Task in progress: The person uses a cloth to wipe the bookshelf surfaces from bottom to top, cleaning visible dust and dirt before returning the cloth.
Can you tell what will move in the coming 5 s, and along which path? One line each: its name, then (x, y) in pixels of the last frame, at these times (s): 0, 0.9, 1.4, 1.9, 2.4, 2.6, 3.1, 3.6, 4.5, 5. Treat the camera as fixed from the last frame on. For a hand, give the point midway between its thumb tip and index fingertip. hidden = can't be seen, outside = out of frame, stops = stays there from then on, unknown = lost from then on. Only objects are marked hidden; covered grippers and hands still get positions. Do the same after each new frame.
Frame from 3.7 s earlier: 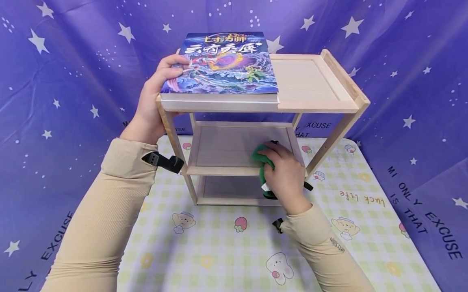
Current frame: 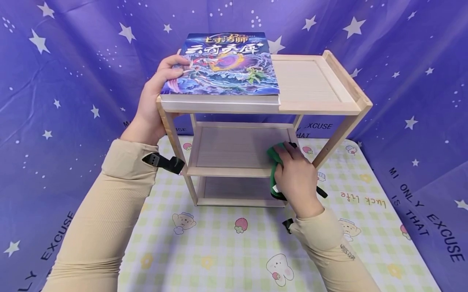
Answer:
green cloth with black trim: (276, 165) (274, 164) (261, 160) (254, 159) (248, 158) (246, 158) (242, 158) (237, 159) (232, 159) (225, 159)
right hand: (287, 155) (282, 156) (269, 156) (263, 157) (257, 156) (255, 156) (251, 157) (247, 157) (240, 157) (235, 159)

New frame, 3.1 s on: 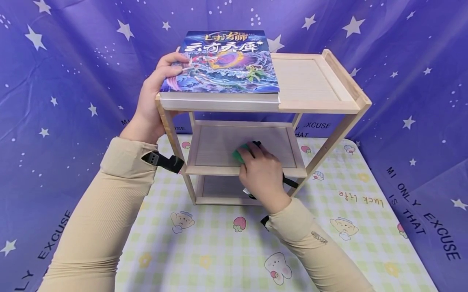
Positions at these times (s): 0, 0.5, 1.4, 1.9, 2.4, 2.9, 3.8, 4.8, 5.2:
green cloth with black trim: (241, 157) (236, 158) (231, 158) (224, 158) (219, 158) (214, 158) (207, 159) (199, 162) (198, 163)
right hand: (250, 156) (246, 156) (239, 155) (234, 157) (229, 158) (222, 157) (210, 161) (200, 165) (201, 170)

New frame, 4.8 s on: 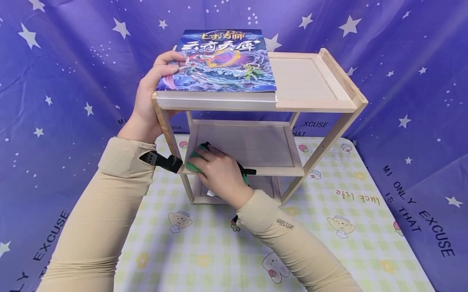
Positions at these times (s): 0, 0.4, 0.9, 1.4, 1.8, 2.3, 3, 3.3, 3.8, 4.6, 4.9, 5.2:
green cloth with black trim: (196, 161) (196, 162) (197, 163) (199, 167) (208, 166) (228, 161) (260, 158) (277, 153) (316, 133) (319, 85) (309, 87) (299, 94)
right hand: (198, 165) (199, 169) (202, 175) (205, 175) (216, 170) (237, 165) (271, 165) (288, 162) (328, 141) (338, 67) (324, 58) (305, 73)

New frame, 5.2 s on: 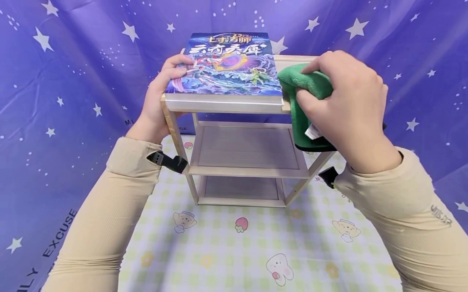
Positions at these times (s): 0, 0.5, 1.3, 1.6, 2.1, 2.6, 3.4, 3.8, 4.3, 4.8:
green cloth with black trim: (306, 97) (311, 102) (307, 101) (305, 100) (301, 97) (292, 84) (290, 75) (290, 73) stops
right hand: (311, 76) (304, 96) (297, 79) (298, 77) (298, 73) (295, 64) (290, 55) (292, 56) (302, 50) (299, 52)

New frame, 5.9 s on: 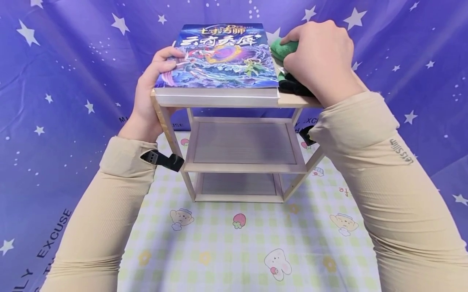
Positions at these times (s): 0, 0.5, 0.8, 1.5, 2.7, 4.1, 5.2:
green cloth with black trim: (285, 63) (288, 65) (289, 65) (291, 67) (303, 87) (303, 88) (311, 102)
right hand: (296, 44) (296, 48) (297, 49) (300, 50) (308, 69) (315, 81) (323, 97)

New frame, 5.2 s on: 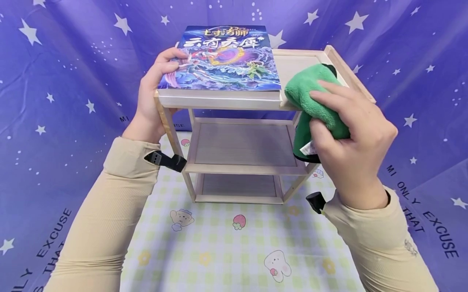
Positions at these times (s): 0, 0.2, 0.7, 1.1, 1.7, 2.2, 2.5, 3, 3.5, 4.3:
green cloth with black trim: (314, 105) (308, 101) (307, 100) (320, 99) (333, 116) (356, 137) (374, 137) (380, 130) (364, 134) (355, 126)
right hand: (326, 100) (315, 98) (308, 95) (324, 96) (339, 120) (373, 138) (403, 141) (424, 116) (406, 117) (380, 115)

